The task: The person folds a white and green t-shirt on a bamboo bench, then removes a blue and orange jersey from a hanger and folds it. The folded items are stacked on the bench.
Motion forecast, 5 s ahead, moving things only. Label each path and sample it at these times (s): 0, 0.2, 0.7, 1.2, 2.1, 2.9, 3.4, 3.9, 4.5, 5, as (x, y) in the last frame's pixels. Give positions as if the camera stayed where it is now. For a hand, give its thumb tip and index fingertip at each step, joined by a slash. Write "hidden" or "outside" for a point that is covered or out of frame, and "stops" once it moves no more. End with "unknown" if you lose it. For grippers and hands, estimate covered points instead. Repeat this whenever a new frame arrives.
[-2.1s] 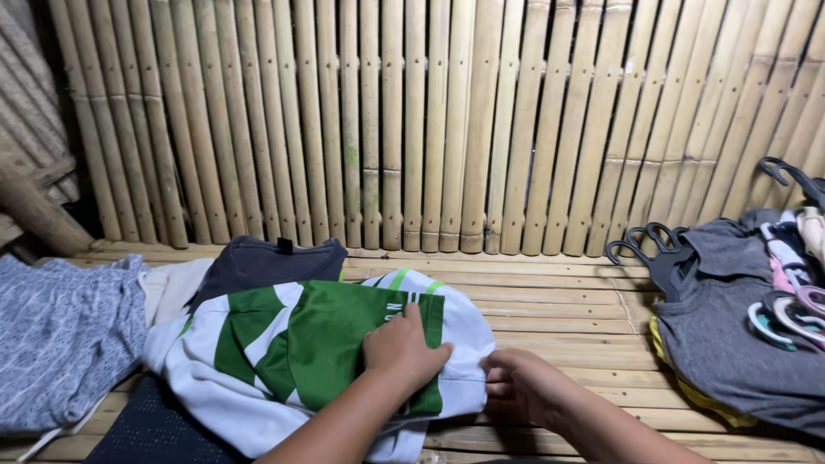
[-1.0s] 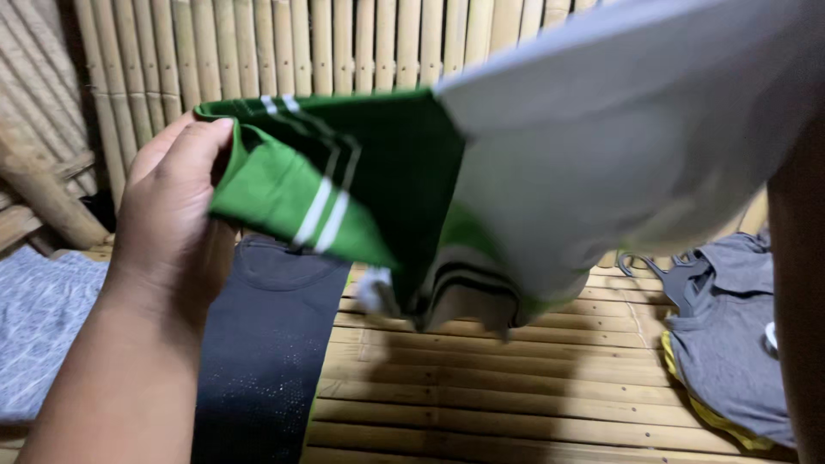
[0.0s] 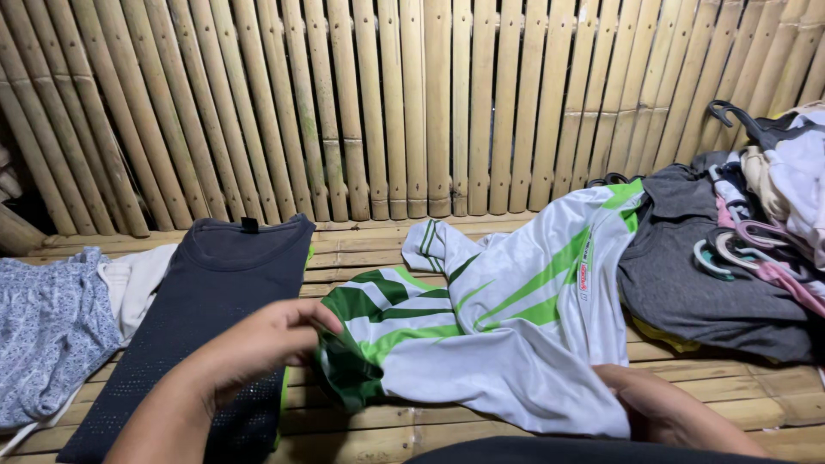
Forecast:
white and green t-shirt: (496, 316) (489, 320) (525, 303) (515, 345) (509, 326) (501, 354) (457, 328) (453, 250) (466, 313) (456, 304)
left hand: (317, 341)/(333, 332) (295, 311)/(306, 307) (225, 297)/(216, 290) (328, 346)/(321, 343) (413, 411)/(416, 385) (337, 427)/(336, 407) (159, 297)/(199, 268) (189, 176)/(190, 155) (307, 432)/(303, 404) (264, 349)/(214, 348)
right hand: (596, 375)/(576, 391) (576, 392)/(570, 399) (805, 346)/(737, 329) (704, 419)/(641, 397) (759, 364)/(749, 374) outside/(710, 452) (773, 304)/(721, 309) (675, 115)/(672, 110) (688, 314)/(691, 313) (691, 357)/(705, 370)

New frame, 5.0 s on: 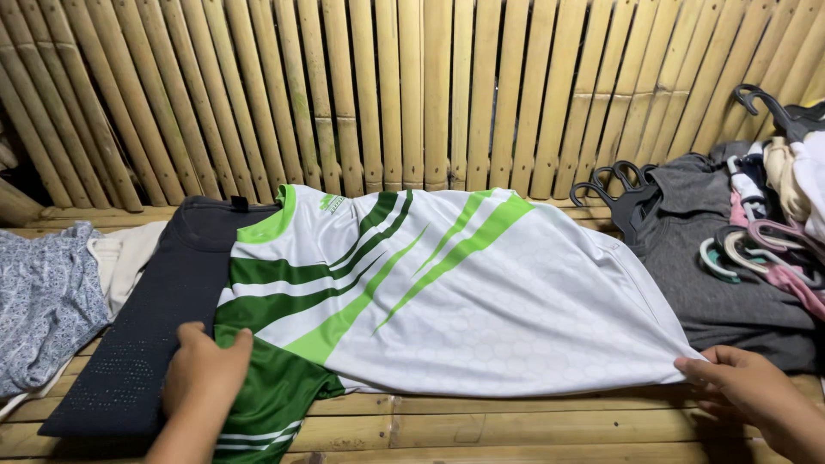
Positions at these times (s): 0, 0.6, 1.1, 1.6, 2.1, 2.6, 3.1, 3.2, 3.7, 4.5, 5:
white and green t-shirt: (445, 296) (440, 304) (431, 302) (435, 308) (431, 293) (414, 297) (427, 334) (427, 333) (407, 323) (384, 338) (372, 312)
left hand: (244, 333)/(196, 330) (224, 329)/(198, 325) (235, 262)/(236, 260) (253, 267)/(243, 254) (204, 251)/(205, 259) (152, 255)/(167, 240) (230, 255)/(241, 263) (267, 269)/(272, 277) (237, 250)/(254, 253) (259, 246)/(248, 244) (164, 188)/(155, 188)
right hand: (680, 365)/(694, 379) (674, 368)/(688, 359) (593, 302)/(605, 319) (592, 248)/(579, 255) (646, 265)/(663, 246) (647, 297)/(653, 301) (588, 299)/(590, 310) (556, 296)/(560, 301) (531, 288)/(549, 278) (492, 244)/(511, 237) (577, 229)/(572, 225)

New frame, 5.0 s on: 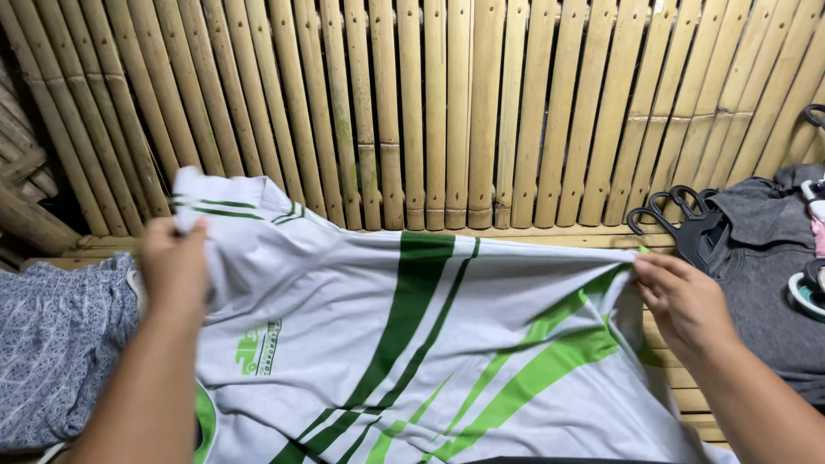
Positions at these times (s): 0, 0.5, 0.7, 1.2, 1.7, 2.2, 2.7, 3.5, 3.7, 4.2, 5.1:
white and green t-shirt: (419, 354) (428, 389) (422, 395) (424, 335) (425, 349) (420, 352) (416, 356) (426, 357) (431, 362) (443, 359) (479, 301)
left hand: (205, 227)/(195, 227) (215, 304)/(216, 308) (198, 298)/(205, 299) (175, 160)/(179, 149) (178, 317)/(159, 335) (170, 334)/(154, 346) (130, 314)/(137, 324) (162, 338)/(165, 350) (127, 317)/(146, 314) (131, 302)/(168, 301) (206, 346)/(205, 365)
right hand: (648, 267)/(639, 261) (608, 320)/(622, 319) (622, 283)/(617, 293) (645, 167)/(644, 142) (607, 287)/(619, 287) (606, 279)/(617, 285) (597, 300)/(603, 306) (622, 295)/(628, 307) (658, 249)/(662, 265) (699, 245)/(681, 261) (741, 355)/(740, 352)

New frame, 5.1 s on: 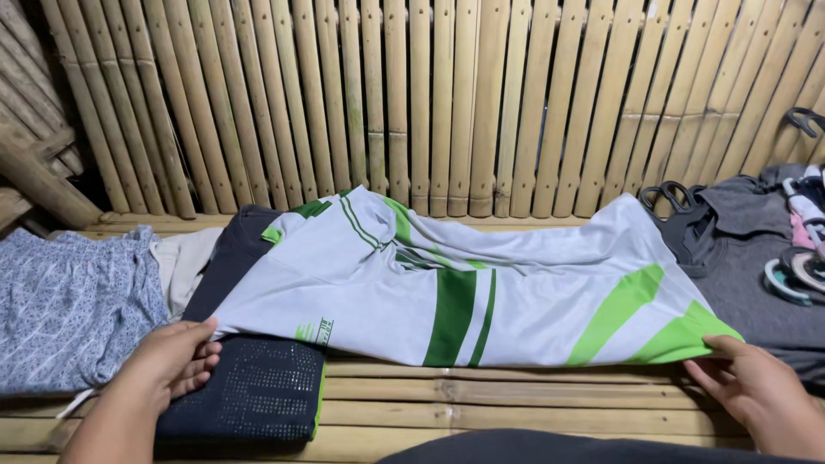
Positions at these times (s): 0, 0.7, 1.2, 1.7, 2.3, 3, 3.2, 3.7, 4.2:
white and green t-shirt: (470, 290) (461, 313) (461, 325) (445, 306) (437, 304) (432, 310) (438, 313) (448, 305) (450, 309)
left hand: (217, 323)/(215, 341) (170, 362)/(174, 373) (327, 292)/(318, 296) (351, 232)/(342, 224) (343, 228)/(340, 227) (318, 341)/(312, 355) (313, 296)/(310, 312) (334, 216)/(329, 219) (324, 198)/(314, 191)
right hand: (712, 341)/(713, 339) (724, 390)/(727, 387) (557, 327)/(563, 316) (454, 314)/(454, 308) (447, 315)/(448, 309) (452, 323)/(454, 317) (453, 323)/(455, 315) (448, 282)/(453, 283) (475, 244)/(477, 223)

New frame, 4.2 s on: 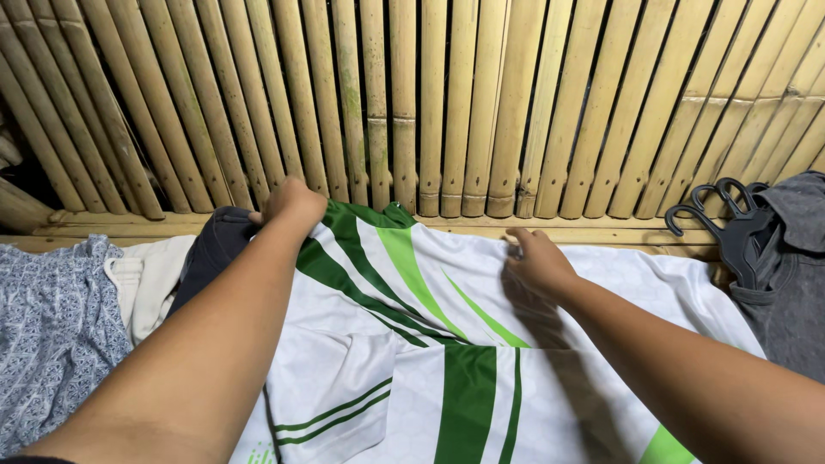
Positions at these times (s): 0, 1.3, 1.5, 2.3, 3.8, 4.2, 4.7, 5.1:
white and green t-shirt: (477, 345) (502, 404) (504, 400) (498, 401) (492, 419) (488, 411) (494, 418) (495, 415)
left hand: (318, 200)/(304, 189) (269, 278)/(231, 307) (243, 251)/(245, 260) (367, 296)/(344, 258) (405, 426)/(405, 395) (458, 435)/(450, 405) (453, 438)/(447, 412) (453, 436)/(447, 412)
right hand: (510, 262)/(511, 233) (560, 428)/(558, 401) (560, 430)/(557, 402) (601, 356)/(607, 344) (777, 413)/outside (746, 392)/(758, 397) (798, 380)/(783, 368) (802, 383)/outside

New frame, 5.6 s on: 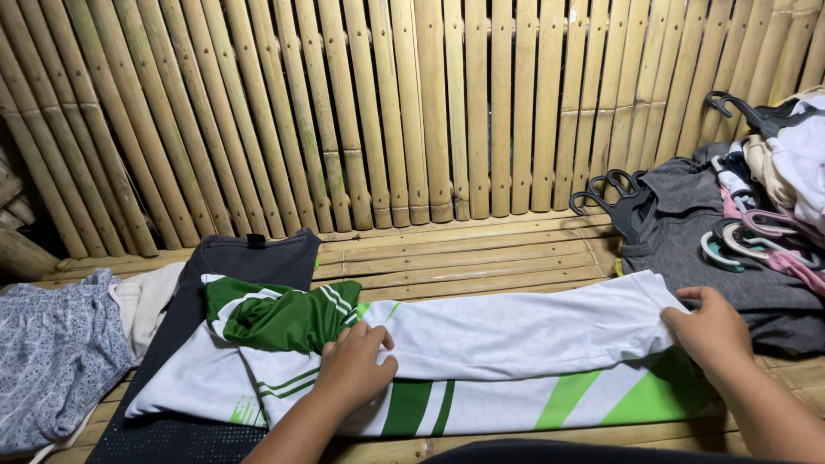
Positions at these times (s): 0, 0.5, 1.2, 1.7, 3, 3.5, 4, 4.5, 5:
white and green t-shirt: (438, 358) (450, 365) (438, 369) (447, 365) (435, 363) (431, 358) (445, 363) (446, 357) (467, 356)
left hand: (391, 361)/(387, 348) (329, 311)/(310, 293) (254, 382)/(256, 386) (227, 296)/(230, 310) (280, 337)/(258, 330) (285, 383)/(241, 354) (325, 362)/(291, 334) (431, 336)/(398, 314) (479, 355)/(444, 332)
right hand: (666, 313)/(684, 295) (570, 341)/(576, 311) (452, 356)/(453, 349) (373, 354)/(364, 333) (409, 338)/(405, 338) (498, 363)/(492, 362) (530, 379)/(523, 379) (630, 336)/(647, 310) (646, 344)/(669, 336)

